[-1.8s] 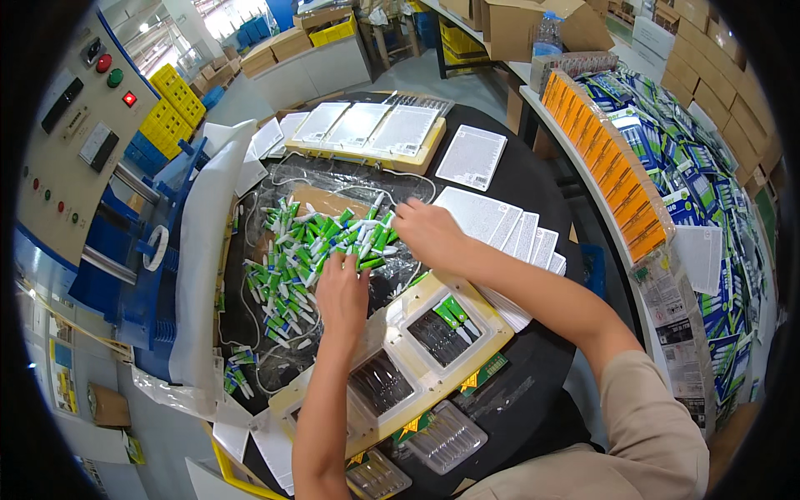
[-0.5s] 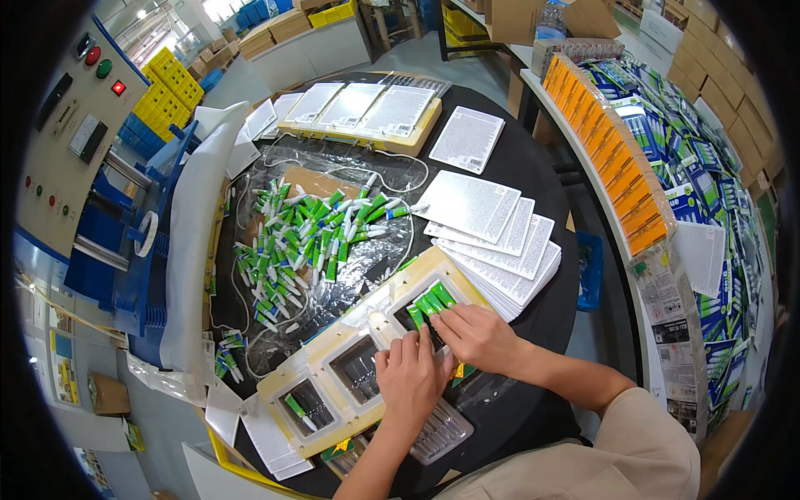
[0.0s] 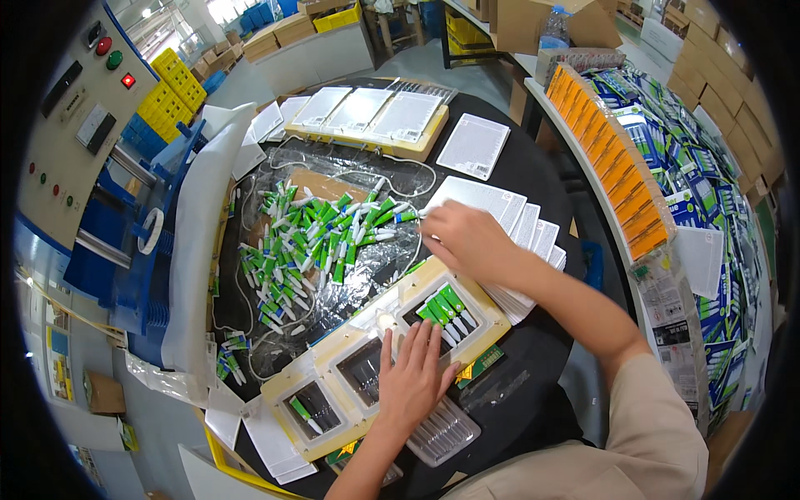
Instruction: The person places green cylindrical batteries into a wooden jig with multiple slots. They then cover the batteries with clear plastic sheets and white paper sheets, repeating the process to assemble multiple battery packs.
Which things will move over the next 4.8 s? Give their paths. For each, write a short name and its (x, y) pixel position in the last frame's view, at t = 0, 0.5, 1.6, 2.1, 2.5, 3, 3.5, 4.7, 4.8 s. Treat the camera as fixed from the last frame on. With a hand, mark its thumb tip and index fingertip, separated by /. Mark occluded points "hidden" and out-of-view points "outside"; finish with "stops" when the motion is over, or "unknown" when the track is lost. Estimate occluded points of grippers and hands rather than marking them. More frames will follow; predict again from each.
green and white tube: (410, 215) (426, 222) (418, 323) (420, 321) (425, 334) stops
green and white tube: hidden hidden hidden hidden (329, 246) (373, 368) (364, 365) (372, 361) (372, 361)
green and white tube: hidden hidden hidden hidden (377, 215) (462, 297) (379, 353) stops
left hand: (458, 364)/(438, 326) (460, 367)/(440, 324) (446, 378)/(424, 336) (429, 364)/(415, 325) (345, 267)/(334, 267) (388, 395)/(390, 378) (378, 385)/(377, 372) (460, 363)/(453, 318) (464, 367)/(451, 316)
right hand: (431, 247)/(429, 237) (439, 226)/(437, 221) (441, 341)/(439, 325) (431, 319)/(426, 304) (382, 236)/(384, 237) (479, 311)/(476, 297) (400, 372)/(390, 358) (463, 315)/(457, 294) (462, 317)/(459, 295)

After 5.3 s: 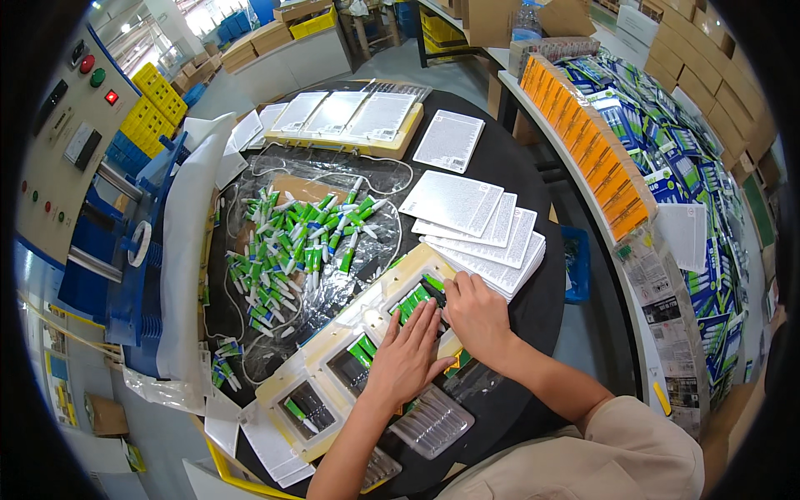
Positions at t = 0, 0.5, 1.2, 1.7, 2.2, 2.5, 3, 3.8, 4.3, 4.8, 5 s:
green and white tube: hidden (348, 254) (345, 261) (374, 361) (353, 364) (356, 360) (353, 363) (355, 367) stops
green and white tube: hidden hidden (301, 241) (292, 331) (337, 374) (338, 370) (345, 371) stops
green and white tube: hidden hidden hidden hidden hidden hidden (302, 289) (325, 362) (335, 382) stops
green and white tube: hidden hidden hidden hidden hidden hidden hidden hidden hidden (289, 314) (304, 404)
green and white tube: hidden hidden hidden hidden hidden hidden hidden hidden hidden (254, 324) (249, 339)
right hand: (451, 304)/(453, 293) (451, 320)/(445, 299) (364, 255)/(359, 252) (411, 375)/(391, 359) (384, 384)/(365, 371) (386, 381)/(369, 366) (382, 386)/(373, 376) (360, 376)/(348, 369) (324, 314)/(325, 312) (319, 309)/(319, 300) (355, 402)/(335, 396)

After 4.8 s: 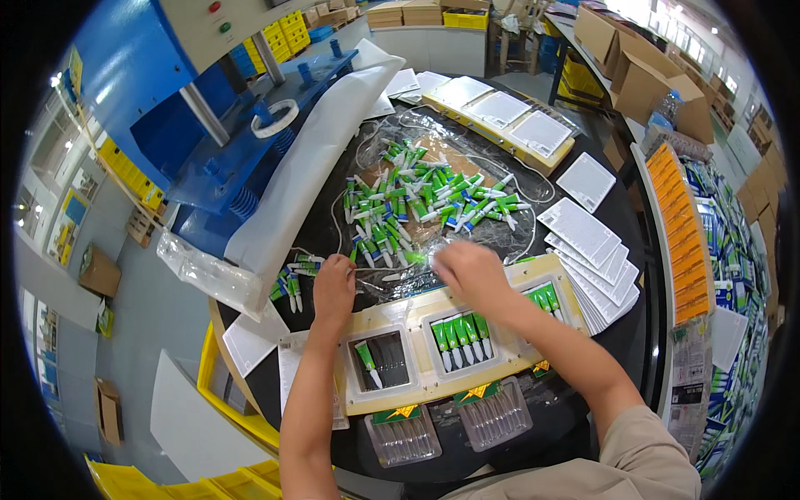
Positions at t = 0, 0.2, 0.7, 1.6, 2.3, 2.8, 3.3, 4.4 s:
green and white tube: (418, 259) (412, 350) (397, 345) stops
green and white tube: (351, 255) (346, 267) (382, 348) (380, 346) (386, 355) stops
green and white tube: hidden hidden hidden hidden (399, 259) (369, 357) (377, 358) (377, 358)
left hand: (351, 273)/(352, 266) (341, 277)/(337, 267) (387, 372)/(385, 359) (397, 383)/(394, 359) (398, 394)/(385, 365) (386, 396)/(370, 367) stops
right hand: (436, 270)/(440, 262) (437, 370)/(425, 357) (420, 375)/(410, 359) (402, 373)/(407, 361) (417, 267)/(419, 258) (393, 393)/(391, 382) (395, 360)/(388, 349) (395, 385)/(386, 365)

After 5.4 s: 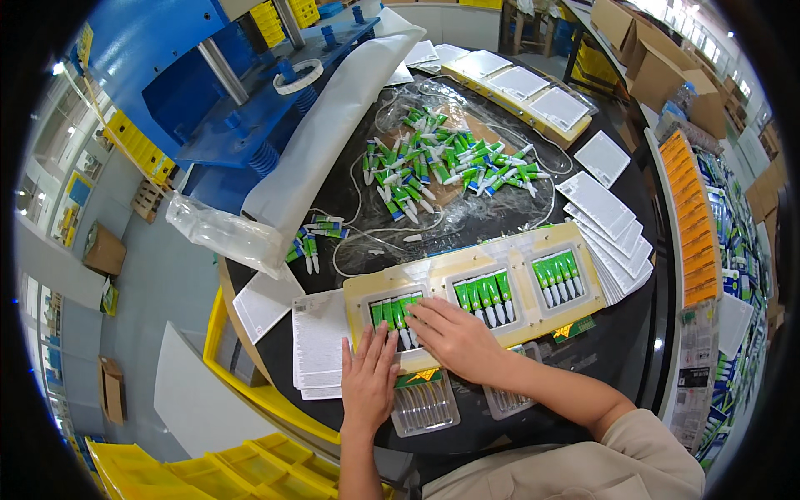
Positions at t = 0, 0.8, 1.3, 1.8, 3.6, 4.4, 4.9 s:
white printed backing card: hidden hidden hidden hidden (624, 203) (607, 209) (612, 223)
left hand: (399, 366)/(393, 332) (384, 363)/(375, 334) (429, 353)/(398, 313) (422, 362)/(395, 317) (491, 339)/(485, 290) (368, 373)/(337, 349) (351, 363)/(339, 344)
right hand: (424, 342)/(412, 319) (640, 263)/(642, 246) (470, 334)/(462, 297) (425, 338)/(407, 311) (502, 316)/(493, 286) (642, 221)/(638, 212) (642, 247)/(639, 238)

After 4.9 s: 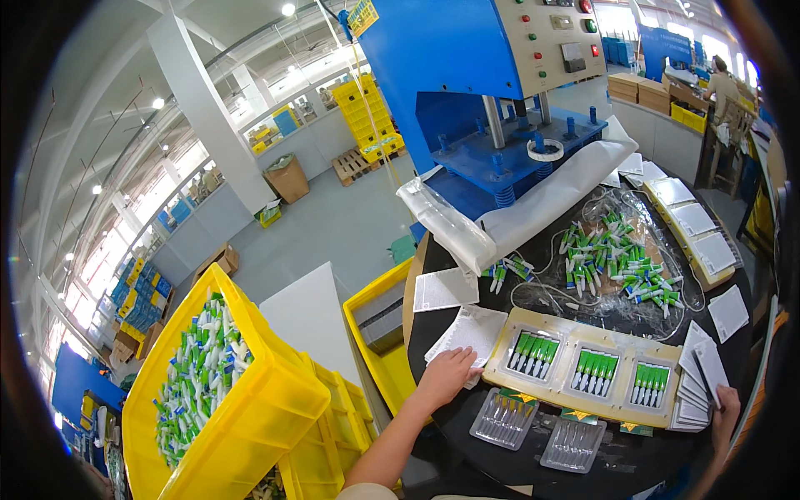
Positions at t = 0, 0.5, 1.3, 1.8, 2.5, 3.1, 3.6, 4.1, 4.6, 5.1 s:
white printed backing card: (474, 336) (535, 343) (526, 361) (530, 355) (526, 356) (528, 355) (525, 358) (531, 352) stops
white printed backing card: (710, 371) (651, 358) (593, 375) stops
white printed backing card: hidden (718, 359) (718, 359) (715, 362) (667, 382) (677, 363) (678, 352) (641, 343) stops
left hand: (472, 370)/(473, 353) (511, 377)/(531, 358) (505, 407)/(537, 392) (516, 407)/(536, 379) (518, 407)/(532, 374) (531, 404)/(539, 365) (541, 383)/(548, 348) (543, 374)/(552, 350) (388, 388)/(397, 376) (429, 415)/(439, 408)
right hand: (721, 405)/(722, 393) (623, 403)/(625, 384) (544, 424)/(560, 389) (716, 410)/(722, 367) (629, 430)/(631, 411) (621, 420)/(641, 388) (613, 391)/(630, 358) (733, 389)/(736, 382) (704, 429)/(697, 423) (660, 470)/(653, 465)

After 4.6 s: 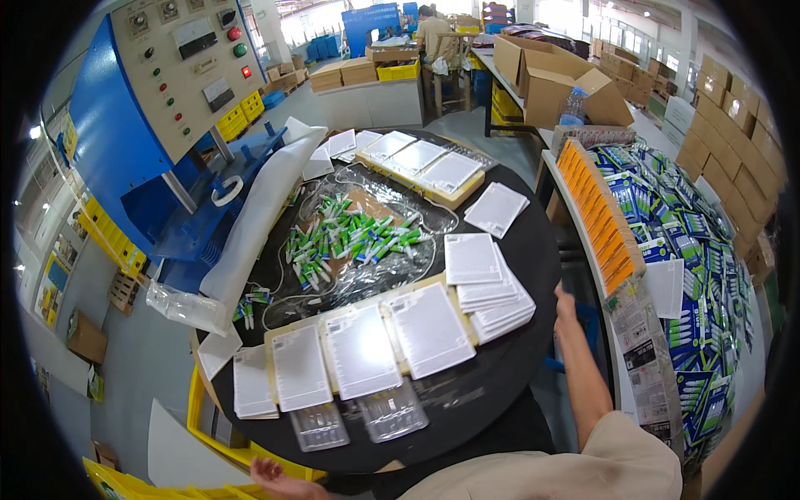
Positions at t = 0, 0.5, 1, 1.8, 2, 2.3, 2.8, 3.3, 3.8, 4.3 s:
sealed blister pack of tubes: hidden hidden (442, 303) (452, 300) (451, 303) (463, 279) (442, 387) (669, 256) hidden hidden
sealed blister pack of tubes: hidden (466, 173) (466, 173) (483, 318) (479, 326) (464, 287) (440, 395) (718, 242) hidden hidden
sealed blister pack of tubes: (451, 171) (451, 171) (451, 171) (451, 171) (451, 171) (325, 369) (299, 356) hidden hidden hidden
clear plastic blister tray: hidden (364, 432) (364, 432) (364, 432) (364, 432) (364, 432) (364, 432) (355, 429) (347, 427) (341, 425)
left hand: (252, 468)/(252, 454) (312, 462)/(315, 451) (279, 455)/(285, 439) (233, 430)/(245, 420) (224, 422)/(228, 422) (368, 416)/(342, 381) (305, 368)/(309, 355) (417, 373)/(415, 347) (351, 448)/(339, 435) (355, 450)/(358, 449)
right hand: (555, 284)/(542, 286) (530, 350)/(520, 352) (474, 348)/(457, 317) (456, 357)/(461, 345) (456, 362)/(464, 350) (484, 315)/(481, 303) (458, 378)/(446, 372) (687, 279)/(698, 268) (406, 429)/(408, 405) (404, 450)/(405, 432)

